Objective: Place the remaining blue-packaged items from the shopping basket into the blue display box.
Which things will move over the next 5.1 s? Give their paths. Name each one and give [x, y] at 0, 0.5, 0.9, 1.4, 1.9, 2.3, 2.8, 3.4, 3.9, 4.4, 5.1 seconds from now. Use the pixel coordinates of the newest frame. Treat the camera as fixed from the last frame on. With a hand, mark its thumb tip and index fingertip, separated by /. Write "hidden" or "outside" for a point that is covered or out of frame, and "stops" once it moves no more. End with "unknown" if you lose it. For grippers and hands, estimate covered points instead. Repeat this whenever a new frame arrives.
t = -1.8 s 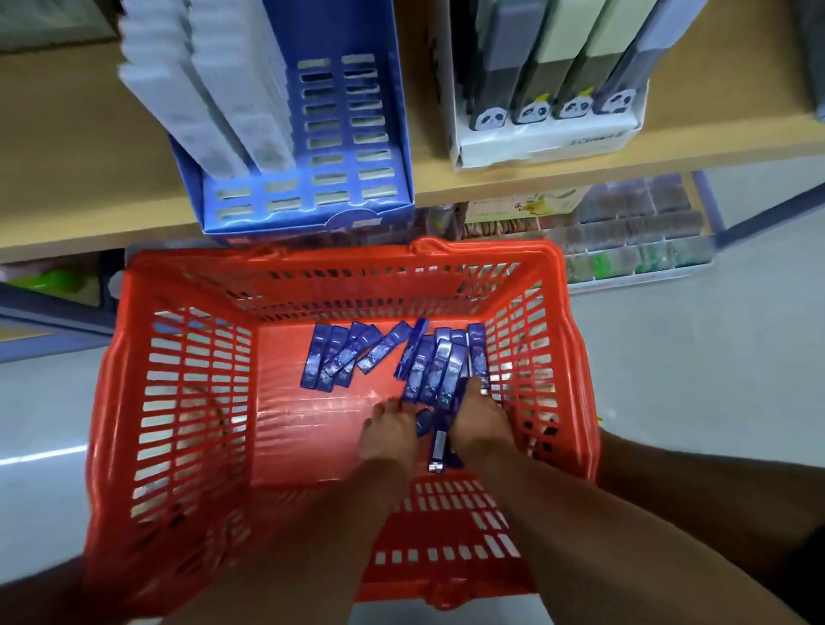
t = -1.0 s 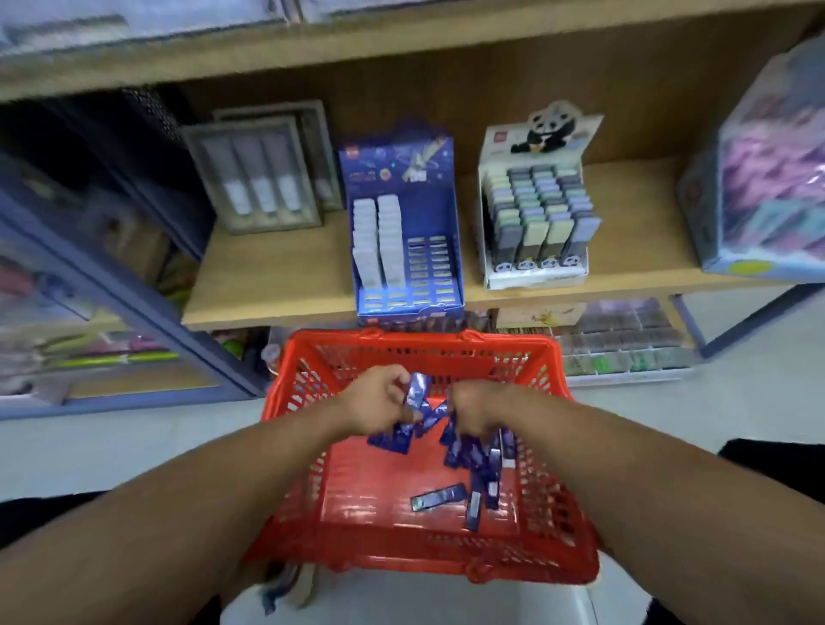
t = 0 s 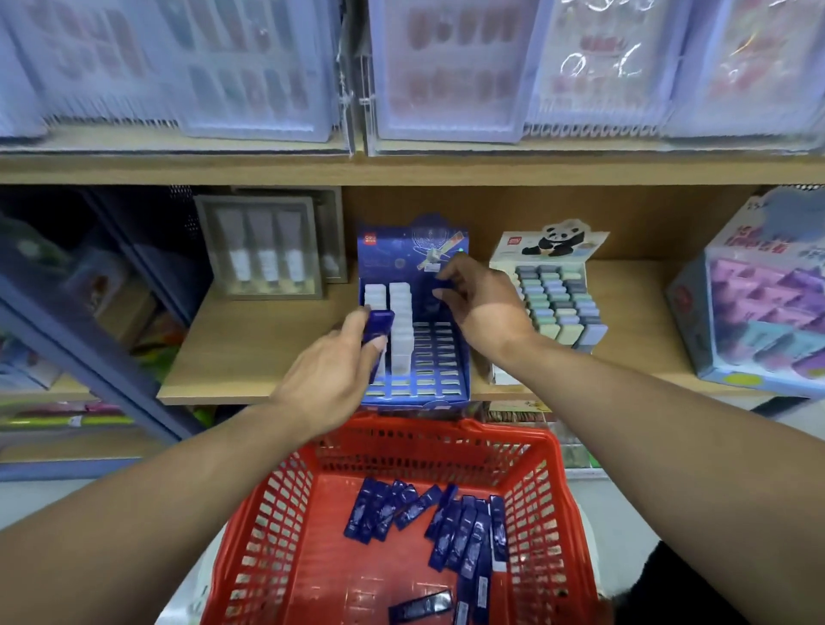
dark blue slim case: [440, 299] [426, 307] stops
dark blue slim case: [378, 330] [385, 334] [388, 342] [388, 345] [397, 337] [452, 303] [447, 300] stops
left hand: [381, 334]/[368, 330] [390, 341]/[383, 339] [392, 344]/[383, 328] [392, 346]/[383, 314] [401, 334]/[395, 338] [408, 389]/[404, 315] [403, 391]/[401, 313] [404, 395]/[402, 314] [404, 398]/[403, 316] [403, 513]/[365, 499] [450, 577]/[444, 565]
right hand: [447, 291]/[441, 280] [438, 298]/[429, 295] [435, 279]/[424, 277] [438, 283]/[426, 282] [400, 324]/[401, 315] [464, 288]/[457, 275] [470, 296]/[455, 293] [462, 281]/[451, 279] [459, 282]/[454, 281] [478, 419]/[472, 438] [476, 546]/[486, 513]

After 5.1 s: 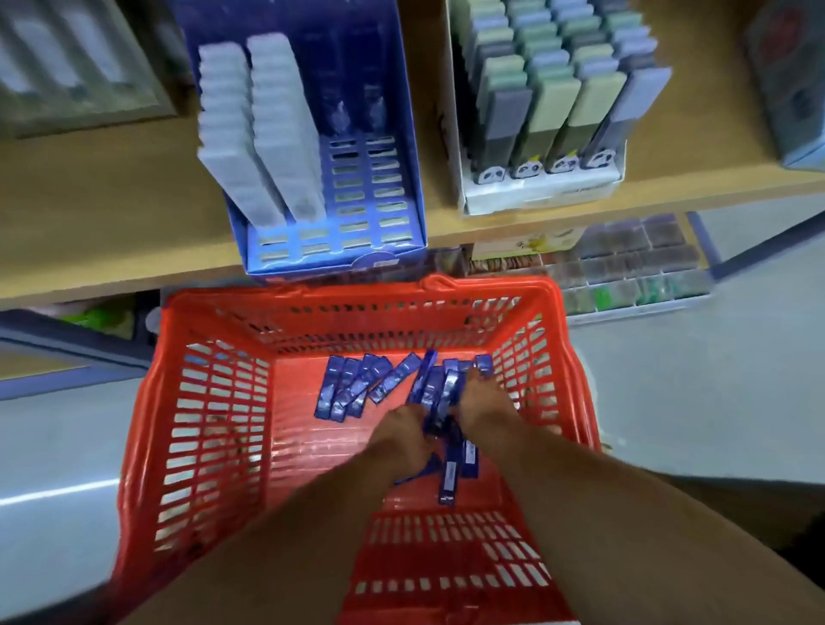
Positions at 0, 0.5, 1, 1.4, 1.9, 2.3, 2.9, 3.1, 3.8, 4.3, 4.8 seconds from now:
dark blue slim case: hidden [441, 390] [422, 409] [390, 407] [392, 151] [365, 80] [334, 88] stops
dark blue slim case: hidden [417, 394] [403, 413] [343, 434] [265, 302] [264, 193] [264, 200] [261, 205] [265, 206] [254, 186] [258, 193]
left hand: [435, 446]/[428, 433] [443, 429]/[430, 418] [422, 443]/[418, 421] [342, 432]/[338, 429] [255, 289]/[253, 299] [237, 156]/[251, 130] [238, 161]/[254, 113] [236, 167]/[250, 110] [237, 165]/[262, 132] [221, 142]/[251, 138] [229, 143]/[252, 159]
right hand: [463, 410]/[473, 375] [442, 402]/[446, 381] [412, 428]/[410, 413] [390, 438]/[410, 421] [350, 81]/[335, 42] [373, 58]/[342, 6] [347, 58]/[318, 36] [337, 56]/[317, 40] [319, 26]/[310, 19] [328, 18]/[308, 23] [342, 6]/[309, 12]

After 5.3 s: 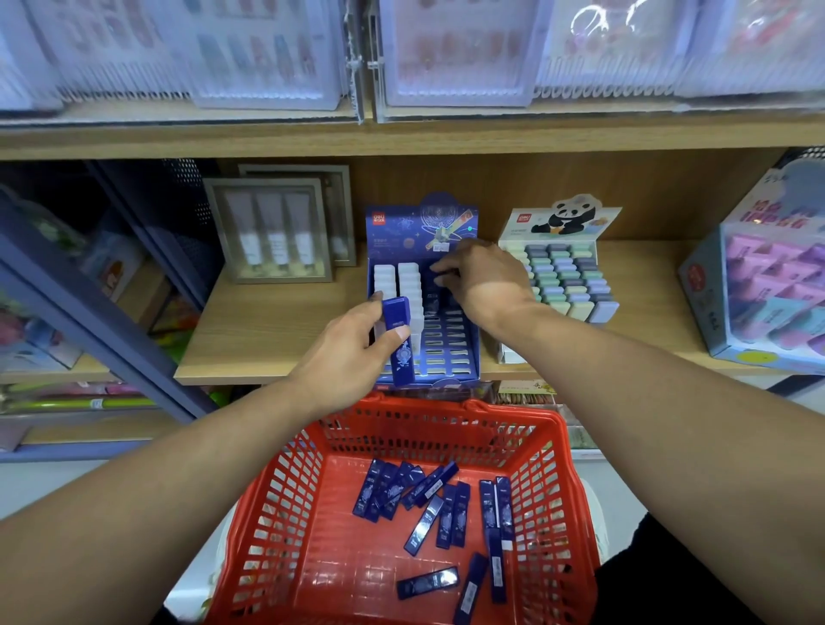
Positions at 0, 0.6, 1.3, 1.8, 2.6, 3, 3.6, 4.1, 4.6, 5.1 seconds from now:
dark blue slim case: [400, 340] [454, 318] [458, 290] [457, 289] [455, 291] [454, 289] [454, 289] [454, 289] [454, 289] hidden
dark blue slim case: [460, 514] [460, 514] [460, 514] [460, 514] [460, 514] [460, 514] [460, 514] [460, 499] [460, 475] [469, 319]
dark blue slim case: [423, 526] [423, 526] [423, 526] [423, 526] [423, 526] [423, 526] [434, 507] [429, 515] [420, 471] [399, 346]
left hand: [407, 324]/[408, 329] [425, 339]/[418, 300] [416, 375]/[416, 297] [415, 376]/[415, 297] [420, 370]/[428, 321] [390, 520]/[379, 510] [422, 530]/[425, 514] [428, 534]/[428, 526] [402, 496]/[400, 473] [411, 359]/[409, 298]
right hand: [445, 270]/[433, 266] [450, 296]/[450, 289] [477, 284]/[462, 274] [474, 278]/[461, 277] [465, 268]/[459, 256] [484, 498]/[492, 501] [465, 511]/[476, 498] [465, 509]/[469, 496] [476, 487]/[471, 477] [468, 302]/[458, 283]

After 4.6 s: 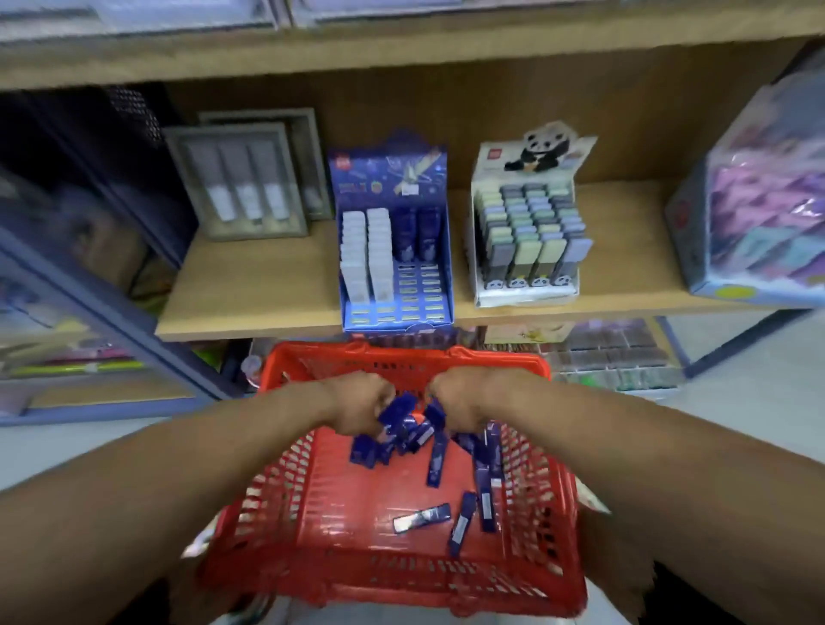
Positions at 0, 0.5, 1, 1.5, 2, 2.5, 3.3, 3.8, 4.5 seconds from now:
dark blue slim case: [437, 416] [437, 262] [411, 240] stops
dark blue slim case: [397, 412] [364, 288] [364, 260] [363, 267] [363, 271] [367, 269] [437, 238] stops
left hand: [382, 437]/[379, 416] [375, 300]/[370, 239] [367, 258]/[357, 204] [367, 263]/[351, 212] [367, 266]/[351, 216] [370, 264]/[346, 209] [396, 308]/[398, 239] [393, 321]/[395, 242] [392, 322]/[394, 243]
right hand: [452, 426]/[448, 418] [434, 244]/[424, 226] [427, 233]/[411, 218] [416, 234]/[408, 228] [418, 223]/[406, 220] [414, 219]/[406, 218] [441, 218]/[436, 201] [443, 225]/[431, 214] [440, 218]/[434, 216]

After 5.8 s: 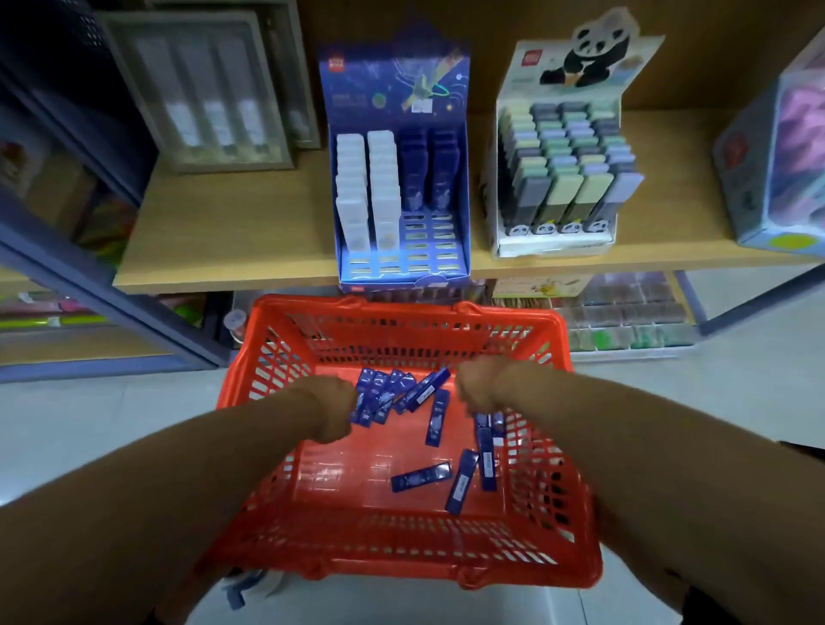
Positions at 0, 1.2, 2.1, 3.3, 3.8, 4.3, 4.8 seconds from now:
dark blue slim case: [437, 417] [432, 402] [473, 213] [417, 184] stops
dark blue slim case: [388, 394] [378, 403] [376, 210] [379, 168] [381, 171] [437, 167] [446, 177]
left hand: [351, 424]/[348, 404] [372, 426]/[373, 413] [389, 238]/[395, 202] [391, 180]/[375, 173] [395, 185]/[384, 179] [401, 189]/[392, 158] [419, 271]/[383, 154]
right hand: [468, 411]/[476, 405] [445, 408]/[426, 393] [469, 191]/[472, 165] [434, 156]/[420, 148] [434, 155]/[416, 152] [426, 129]/[424, 94] [453, 161]/[446, 143]

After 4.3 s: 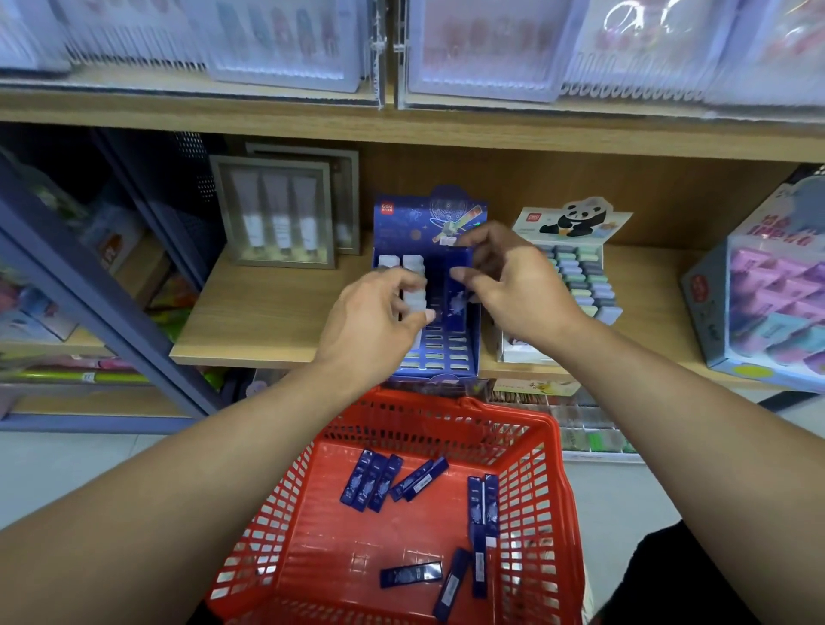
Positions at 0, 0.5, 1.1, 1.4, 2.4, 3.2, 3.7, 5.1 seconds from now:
dark blue slim case: [425, 478] [425, 478] [425, 478] [425, 478] [425, 478] [431, 487] [441, 489] [444, 304]
dark blue slim case: [385, 483] [385, 483] [385, 483] [385, 483] [385, 483] [394, 484] [392, 479] [392, 331]
left hand: [430, 310]/[425, 286] [437, 372]/[417, 280] [434, 373]/[421, 280] [435, 374]/[422, 284] [363, 525]/[364, 498] [389, 508]/[382, 502] [382, 493]/[378, 486] [404, 356]/[386, 273]
right hand: [453, 269]/[454, 248] [470, 287]/[466, 275] [478, 277]/[470, 274] [474, 286]/[463, 284] [434, 509]/[445, 499] [431, 483]/[444, 483] [447, 488]/[426, 456] [460, 303]/[451, 284]

